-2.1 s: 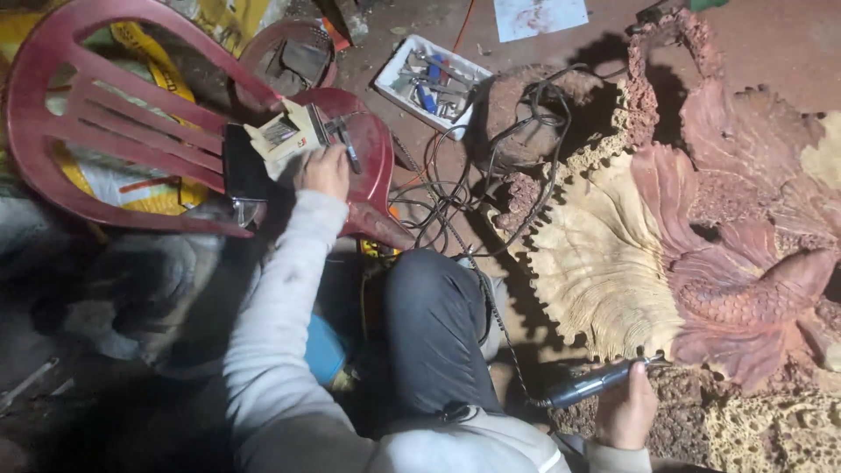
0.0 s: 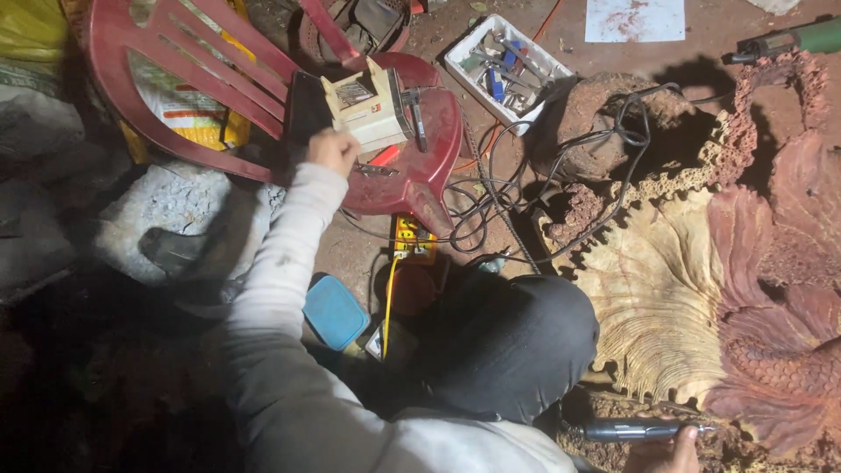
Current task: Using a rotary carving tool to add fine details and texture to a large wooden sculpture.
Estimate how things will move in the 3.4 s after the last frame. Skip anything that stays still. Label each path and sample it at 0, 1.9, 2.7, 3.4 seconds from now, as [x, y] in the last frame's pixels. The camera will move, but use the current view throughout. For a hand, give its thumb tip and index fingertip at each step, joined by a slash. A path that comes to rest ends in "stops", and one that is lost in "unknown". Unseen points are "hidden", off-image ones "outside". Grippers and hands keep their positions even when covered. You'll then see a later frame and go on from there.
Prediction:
black rotary carving handpiece: [633, 430] [639, 438] outside [665, 472]
thin metal carving bit: [710, 428] [716, 438] outside hidden
left hand: [354, 145]/[355, 148] [337, 133]/[321, 124] [343, 181]/[329, 174] [375, 165]/[349, 155]
right hand: [691, 430]/[668, 417] [698, 444]/[678, 435] outside/[672, 472] outside

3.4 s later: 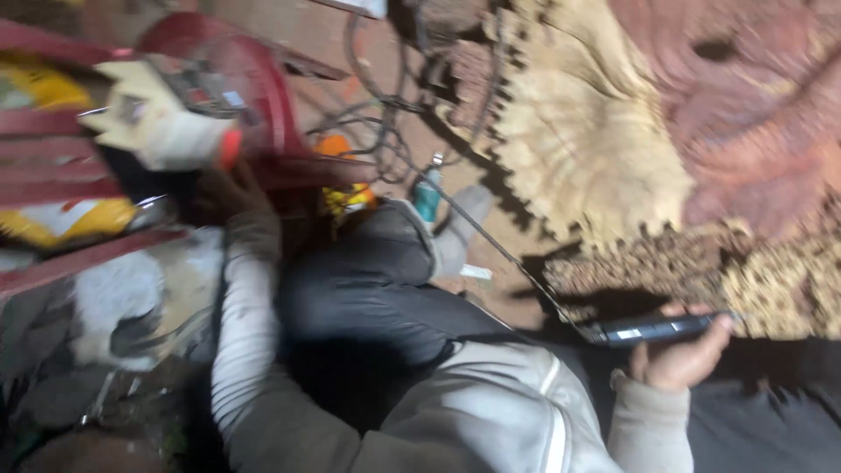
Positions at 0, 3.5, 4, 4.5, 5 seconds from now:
black rotary carving handpiece: [653, 328] [694, 286] [681, 303] [678, 316] [681, 329]
small grinding disc bit: hidden [388, 232] [388, 232] [398, 227] [389, 209]
left hand: [244, 155]/[210, 160] [275, 245]/[271, 238] [416, 275]/[404, 233] [421, 237]/[413, 226] [381, 202]/[380, 179]
right hand: [730, 323]/[702, 316] [756, 272]/[734, 272] [736, 284]/[714, 286] [735, 297]/[715, 299] [759, 307]/[722, 302]

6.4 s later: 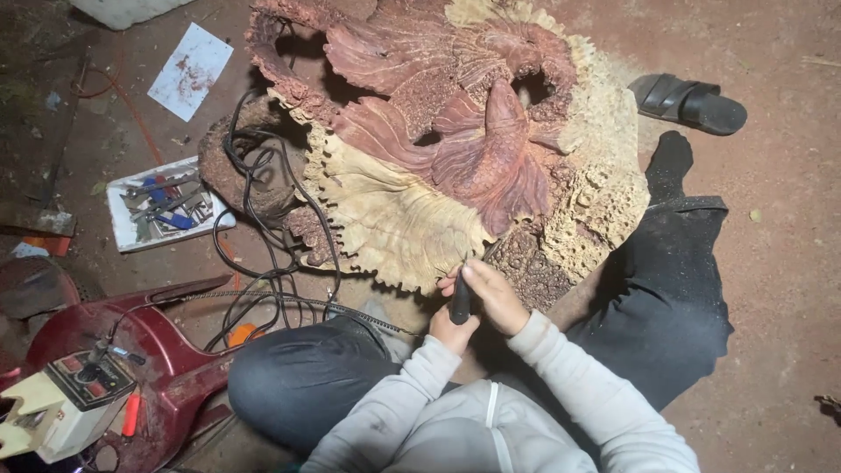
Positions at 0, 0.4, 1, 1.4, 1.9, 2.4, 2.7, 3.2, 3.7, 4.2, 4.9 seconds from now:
black rotary carving handpiece: [460, 297] [483, 327] [446, 322] [417, 319] [445, 322] [459, 324] [461, 324] [457, 323] [472, 316] [503, 283] [576, 273]
thin metal carving bit: [498, 235] [509, 211] hidden hidden hidden hidden hidden hidden hidden hidden hidden
small grinding disc bit: hidden hidden hidden hidden hidden [455, 258] [454, 265] [443, 276] [461, 280] [479, 247] [578, 232]
left hand: [481, 316]/[468, 315] [493, 362]/[481, 368] [472, 331]/[463, 338] [445, 312]/[441, 321] [471, 329]/[446, 290] [477, 334]/[462, 307] [478, 336]/[466, 315] [480, 336]/[466, 317] [498, 345]/[488, 335] [352, 316]/[350, 310] [124, 319]/[119, 324]
right hand: [461, 271]/[449, 281] [509, 212]/[497, 220] [491, 204]/[490, 197] [444, 321]/[442, 312] [455, 312]/[454, 303] [471, 277]/[472, 258] [468, 282]/[469, 266] [460, 289]/[457, 278] [439, 329]/[436, 341] [511, 238]/[502, 270] [588, 228]/[568, 247]

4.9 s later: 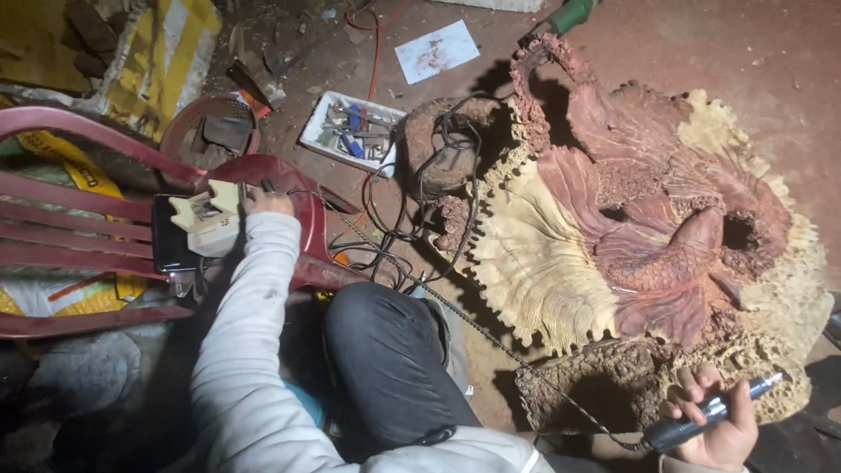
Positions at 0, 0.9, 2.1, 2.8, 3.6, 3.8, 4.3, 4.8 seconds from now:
black rotary carving handpiece: [703, 414] [689, 410] [635, 356] [723, 446] [693, 457] [684, 455] [661, 449] [654, 444]
thin metal carving bit: hidden hidden [647, 281] [636, 300] [624, 321] [604, 328] [582, 346] [585, 351]
small grinding disc bit: [775, 377] [763, 370] [686, 309] [736, 355] [663, 366] [643, 373] [607, 366] [596, 361]
left hand: [280, 200]/[274, 201] [280, 194]/[274, 195] [638, 395]/[618, 388] [594, 291]/[595, 286] [605, 329]/[609, 314] [589, 329]/[598, 316] [573, 340]/[573, 335] [579, 350]/[579, 345]
right hand: [742, 380]/[709, 385] [725, 376]/[692, 379] [669, 363]/[696, 333] [694, 399]/[717, 364] [661, 394]/[659, 374] [646, 395]/[640, 372] [619, 396]/[614, 378] [610, 392]/[603, 381]

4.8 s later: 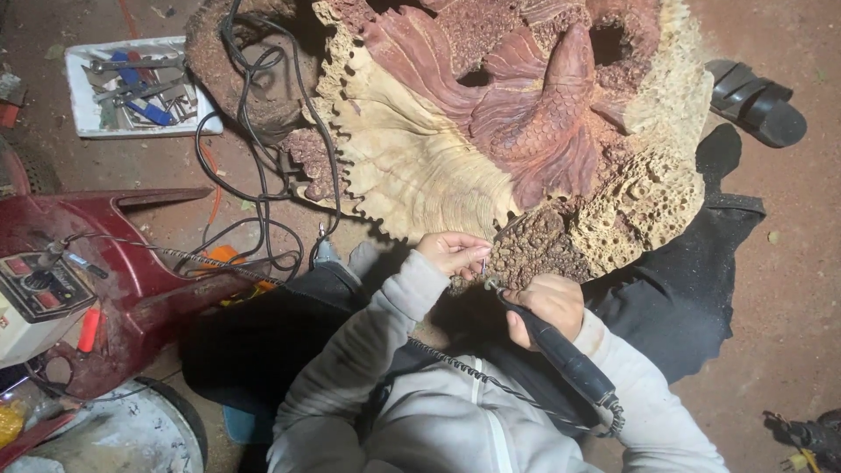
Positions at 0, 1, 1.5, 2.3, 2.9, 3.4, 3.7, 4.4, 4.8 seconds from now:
right hand: [509, 316]/[504, 299] [506, 310]/[503, 299] [512, 309]/[508, 297] [515, 299]/[511, 290] [510, 309]/[512, 301] [510, 305]/[510, 298] stops

